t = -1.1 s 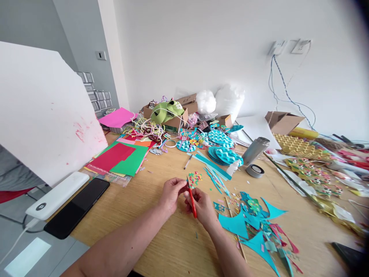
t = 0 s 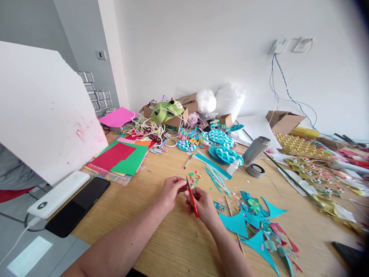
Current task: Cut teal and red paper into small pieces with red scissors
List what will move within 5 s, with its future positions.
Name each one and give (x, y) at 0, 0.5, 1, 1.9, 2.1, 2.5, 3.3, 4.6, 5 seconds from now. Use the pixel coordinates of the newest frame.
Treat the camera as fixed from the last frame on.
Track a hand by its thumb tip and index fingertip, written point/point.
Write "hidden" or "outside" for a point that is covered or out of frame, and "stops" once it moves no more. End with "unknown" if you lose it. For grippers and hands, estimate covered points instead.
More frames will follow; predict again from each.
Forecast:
red scissors: (193, 199) (193, 199) (193, 200) (193, 200) (193, 200) (197, 197) (244, 192) (237, 186) (248, 190)
left hand: (188, 182)/(187, 184) (188, 182)/(187, 185) (188, 183)/(187, 184) (186, 181)/(186, 182) (186, 181)/(185, 181) (185, 179)/(184, 180) (187, 196)/(189, 197) (178, 184)/(187, 179) (181, 188)/(190, 183)
right hand: (184, 192)/(190, 199) (185, 192)/(191, 199) (184, 193)/(191, 199) (184, 193)/(190, 199) (184, 194)/(191, 200) (188, 191)/(195, 197) (255, 181)/(244, 187) (236, 179)/(229, 184) (249, 181)/(240, 185)

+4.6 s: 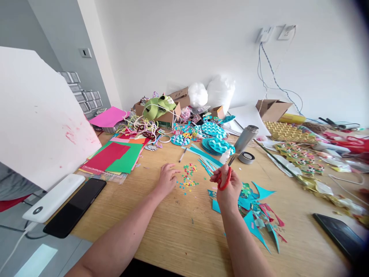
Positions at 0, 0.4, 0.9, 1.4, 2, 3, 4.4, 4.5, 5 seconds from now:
red scissors: (227, 173) (236, 176) (234, 175) (236, 175) (242, 175) (223, 173) (206, 187) (205, 188) (207, 184)
left hand: (173, 178)/(182, 172) (177, 180)/(185, 175) (179, 184)/(184, 180) (177, 177)/(185, 174) (211, 181)/(214, 176) (176, 186)/(189, 184) (176, 182)/(187, 182) (174, 180)/(185, 179) (167, 175)/(177, 168)
right hand: (225, 167)/(220, 172) (237, 167)/(229, 172) (233, 167)/(227, 172) (235, 167)/(229, 172) (243, 167)/(235, 172) (219, 166)/(216, 171) unknown

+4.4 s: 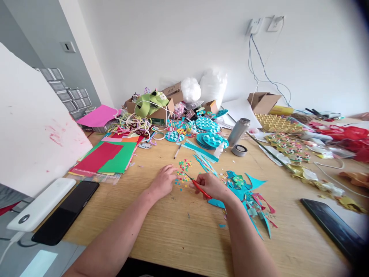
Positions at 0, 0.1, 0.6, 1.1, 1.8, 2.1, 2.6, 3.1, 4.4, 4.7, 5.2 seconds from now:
red scissors: (201, 182) (200, 183) (202, 178) (198, 175) (208, 167) (245, 165) (218, 179) (212, 182) (192, 182) stops
small teal paper piece: (207, 189) (207, 189) (207, 189) (207, 189) (207, 189) (207, 189) (207, 189) (207, 189) (181, 179) stops
left hand: (171, 179)/(182, 178) (169, 177)/(180, 175) (162, 172)/(172, 164) (167, 178)/(171, 160) (173, 175)/(173, 163) (171, 172)/(172, 164) (169, 170)/(171, 164) (168, 170)/(171, 163) (181, 180)/(181, 182) (184, 183)/(182, 184) (184, 182)/(183, 182)

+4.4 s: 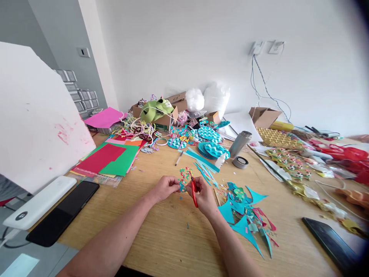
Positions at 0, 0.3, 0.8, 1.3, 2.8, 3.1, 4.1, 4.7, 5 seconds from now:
red scissors: (194, 191) (194, 192) (193, 192) (197, 192) (189, 197) stops
small teal paper piece: (182, 187) (184, 189) (184, 189) (182, 182) (179, 179) stops
left hand: (182, 188)/(182, 190) (185, 191)/(183, 192) (185, 190)/(184, 190) (183, 185)/(181, 183) stops
right hand: (187, 186)/(191, 186) (187, 187)/(192, 186) (187, 187)/(191, 187) (188, 185)/(194, 188) (180, 192)/(184, 197) stops

